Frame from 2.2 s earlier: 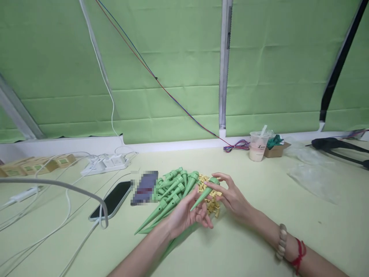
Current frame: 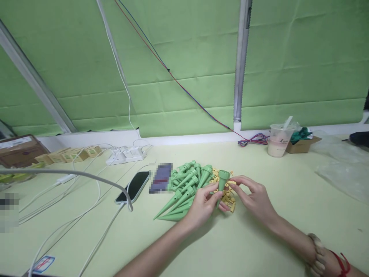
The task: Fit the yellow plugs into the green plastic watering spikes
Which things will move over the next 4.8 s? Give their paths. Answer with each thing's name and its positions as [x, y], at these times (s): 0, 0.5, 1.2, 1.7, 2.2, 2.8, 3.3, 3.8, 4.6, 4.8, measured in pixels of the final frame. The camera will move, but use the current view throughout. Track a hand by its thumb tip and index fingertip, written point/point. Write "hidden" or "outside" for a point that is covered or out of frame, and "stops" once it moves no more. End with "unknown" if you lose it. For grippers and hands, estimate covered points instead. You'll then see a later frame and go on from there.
small yellow plug: [230, 183] [228, 184] [227, 190] [225, 190] [226, 191] [227, 187] stops
left hand: [225, 191]/[232, 188] [225, 189]/[229, 189] [227, 190]/[220, 201] [227, 190]/[220, 200] [227, 191]/[217, 202] [225, 189]/[215, 199] [225, 191]/[212, 204] [222, 187]/[216, 201] stops
right hand: [232, 184]/[229, 185] [230, 182]/[228, 189] [228, 190]/[233, 195] [226, 191]/[231, 194] [227, 193]/[233, 199] [229, 186]/[230, 193] [227, 192]/[234, 197] [227, 188]/[230, 192] [227, 188]/[225, 184] [226, 189]/[226, 185]

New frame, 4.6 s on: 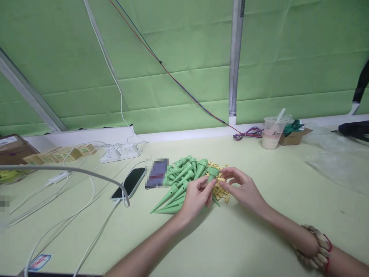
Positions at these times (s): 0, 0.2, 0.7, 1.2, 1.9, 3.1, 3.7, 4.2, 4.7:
green plastic watering spike: [211, 177] [212, 177] [210, 176] [211, 176] [210, 174] [207, 173] [217, 181] [214, 176] [215, 176]
small yellow plug: [220, 179] [221, 181] [219, 179] [220, 179] [219, 179] [216, 177] [223, 190] [222, 183] [219, 182]
left hand: [217, 181]/[208, 193] [217, 181]/[209, 193] [216, 180]/[208, 192] [216, 179]/[209, 192] [214, 177]/[209, 192] [211, 176]/[206, 191] [216, 182]/[206, 198] stops
right hand: [220, 181]/[220, 177] [220, 181]/[221, 178] [220, 181]/[218, 177] [219, 182]/[217, 177] [221, 183]/[218, 177] [218, 183]/[217, 177] [222, 187]/[215, 203] [222, 189]/[218, 196] [219, 187]/[220, 189]

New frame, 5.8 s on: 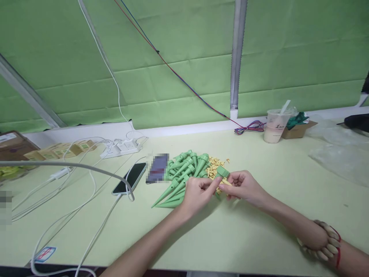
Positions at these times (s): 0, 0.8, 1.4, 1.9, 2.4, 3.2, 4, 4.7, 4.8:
small yellow plug: [226, 182] [221, 178] [223, 179] [219, 178] [225, 182] [221, 183] [222, 181] [219, 183] [218, 184]
left hand: [220, 180]/[209, 197] [218, 176]/[206, 192] [218, 177]/[204, 192] [216, 175]/[206, 190] [219, 175]/[215, 192] [217, 180]/[199, 191] [218, 179]/[207, 194] [218, 176]/[211, 193] [217, 176]/[212, 192]
right hand: [219, 191]/[231, 191] [220, 178]/[218, 187] [224, 181]/[232, 186] [221, 177]/[216, 187] [223, 183]/[231, 185] [218, 184]/[220, 185] [221, 184]/[217, 192] [220, 178]/[216, 185] [221, 178]/[215, 185]

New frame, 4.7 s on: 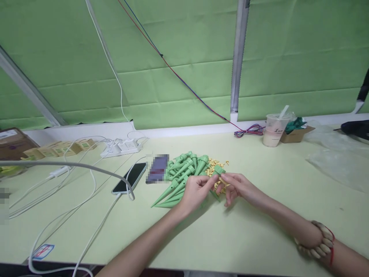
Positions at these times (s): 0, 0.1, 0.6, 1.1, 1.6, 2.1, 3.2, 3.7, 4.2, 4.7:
green plastic watering spike: [216, 173] [216, 174] [218, 180] [216, 177] [215, 174] [217, 173] [207, 168] [201, 158] [191, 164] [195, 164]
small yellow plug: [218, 184] [217, 185] [220, 191] [221, 185] [218, 183] [219, 181] [212, 174] [206, 169] [201, 165] [204, 173]
left hand: [217, 177]/[210, 193] [217, 177]/[211, 193] [219, 182]/[210, 194] [216, 179]/[212, 192] [214, 177]/[212, 187] [214, 177]/[214, 185] [202, 171]/[211, 175] [199, 163]/[203, 157] [191, 168]/[195, 175] [191, 167]/[196, 174]
right hand: [219, 179]/[215, 186] [220, 179]/[214, 186] [218, 190]/[221, 186] [222, 182]/[229, 185] [223, 176]/[220, 191] [227, 175]/[220, 186] [212, 167]/[220, 182] [204, 157]/[215, 166] [199, 160]/[205, 177] [197, 168]/[201, 180]

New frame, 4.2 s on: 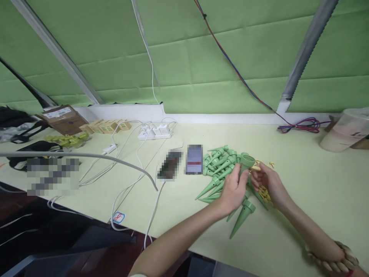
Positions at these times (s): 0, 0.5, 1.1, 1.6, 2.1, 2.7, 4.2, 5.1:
green plastic watering spike: [244, 165] [250, 167] [252, 169] [243, 163] [243, 162] [243, 162] [241, 160] [244, 162]
small yellow plug: [255, 167] [260, 177] [257, 180] [249, 170] [250, 169] [249, 169] [246, 167] [249, 171]
left hand: [247, 171]/[247, 177] [248, 171]/[250, 177] [246, 171]/[254, 169] [241, 166]/[244, 163] [242, 165]/[243, 161] [241, 164]/[245, 163] [236, 162]/[239, 158] [240, 165]/[241, 164]
right hand: [257, 163]/[256, 179] [256, 173]/[251, 181] [256, 182]/[255, 186] [241, 177]/[252, 182] [249, 171]/[250, 171] [249, 170]/[243, 170] [248, 167]/[240, 171] [251, 169]/[244, 172]

